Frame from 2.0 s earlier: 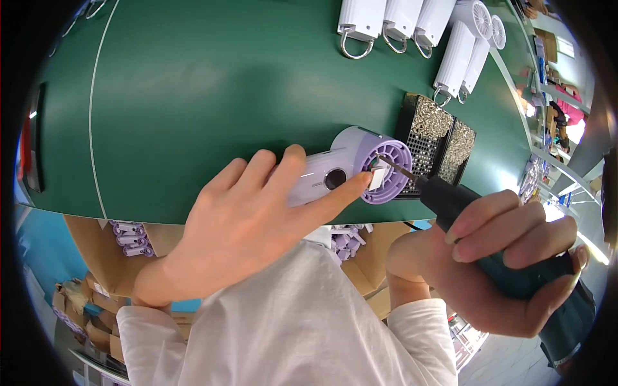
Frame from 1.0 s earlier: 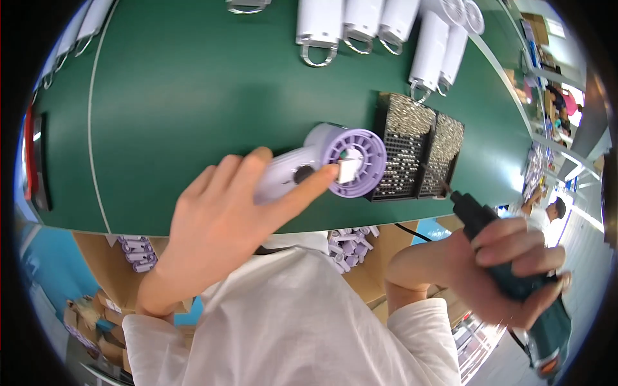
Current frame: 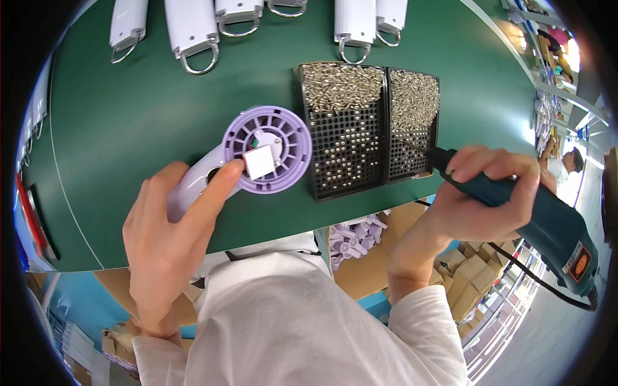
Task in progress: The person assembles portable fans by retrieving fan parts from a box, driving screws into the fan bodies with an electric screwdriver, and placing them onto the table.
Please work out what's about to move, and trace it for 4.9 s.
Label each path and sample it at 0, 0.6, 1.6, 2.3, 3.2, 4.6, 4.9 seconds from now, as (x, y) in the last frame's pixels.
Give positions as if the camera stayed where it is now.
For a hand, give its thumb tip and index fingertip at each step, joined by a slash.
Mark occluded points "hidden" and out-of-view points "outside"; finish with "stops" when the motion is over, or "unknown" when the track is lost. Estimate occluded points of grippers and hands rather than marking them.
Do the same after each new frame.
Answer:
teal electric screwdriver: (521, 205) (480, 320) (526, 339) (532, 158) (516, 207) (367, 333) (331, 346)
lavender handheld fan: (230, 169) (244, 177) (217, 188) hidden hidden hidden hidden
lavender handheld fan: (128, 21) (128, 21) (128, 21) (128, 21) (85, 75) (213, 118) (219, 112)
left hand: (203, 206)/(227, 166) (203, 219)/(240, 180) (205, 221)/(234, 178) unknown

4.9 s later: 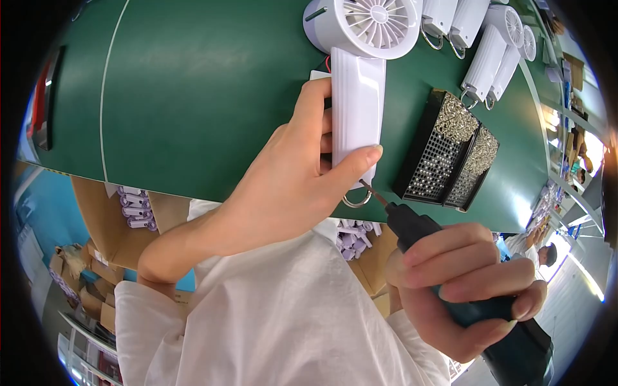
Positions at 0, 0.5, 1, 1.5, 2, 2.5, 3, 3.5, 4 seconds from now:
teal electric screwdriver: (473, 299) (464, 314) (497, 300) (523, 246) (530, 277) (506, 302) (487, 308) (521, 265) (514, 264)
lavender handheld fan: (358, 82) (363, 91) (310, 30) (313, 131) (347, 159) (355, 159) (355, 158) (343, 157) (346, 155)
left hand: (374, 151)/(350, 98) (368, 165)/(349, 109) (298, 110)/(265, 57) (264, 160)/(281, 119) (279, 178)/(344, 159) (281, 178)/(359, 162) (289, 182)/(362, 167) (281, 175)/(340, 158) (278, 174)/(340, 155)
right hand: (496, 348)/(524, 297) (465, 374)/(507, 334) (524, 345)/(530, 318) (548, 242)/(549, 221) (554, 295)/(559, 263) (529, 368)/(564, 308) (481, 340)/(530, 284) (542, 267)/(554, 240) (530, 258)/(538, 237)

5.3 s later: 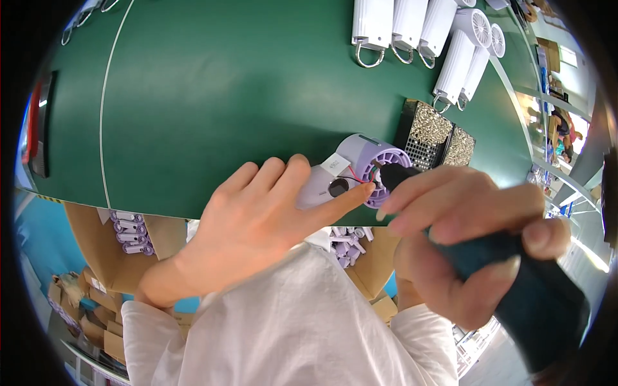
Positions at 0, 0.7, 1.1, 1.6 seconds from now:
teal electric screwdriver: (497, 265) (515, 238) (516, 226) (517, 266)
lavender handheld fan: (346, 179) (330, 165) (324, 164) (345, 175)
left hand: (294, 213)/(346, 189) (287, 188)/(343, 170) (282, 190)/(341, 169) (288, 197)/(357, 179)
right hand: (500, 298)/(549, 228) (533, 229)/(528, 217) (529, 216)/(520, 206) (547, 291)/(549, 262)

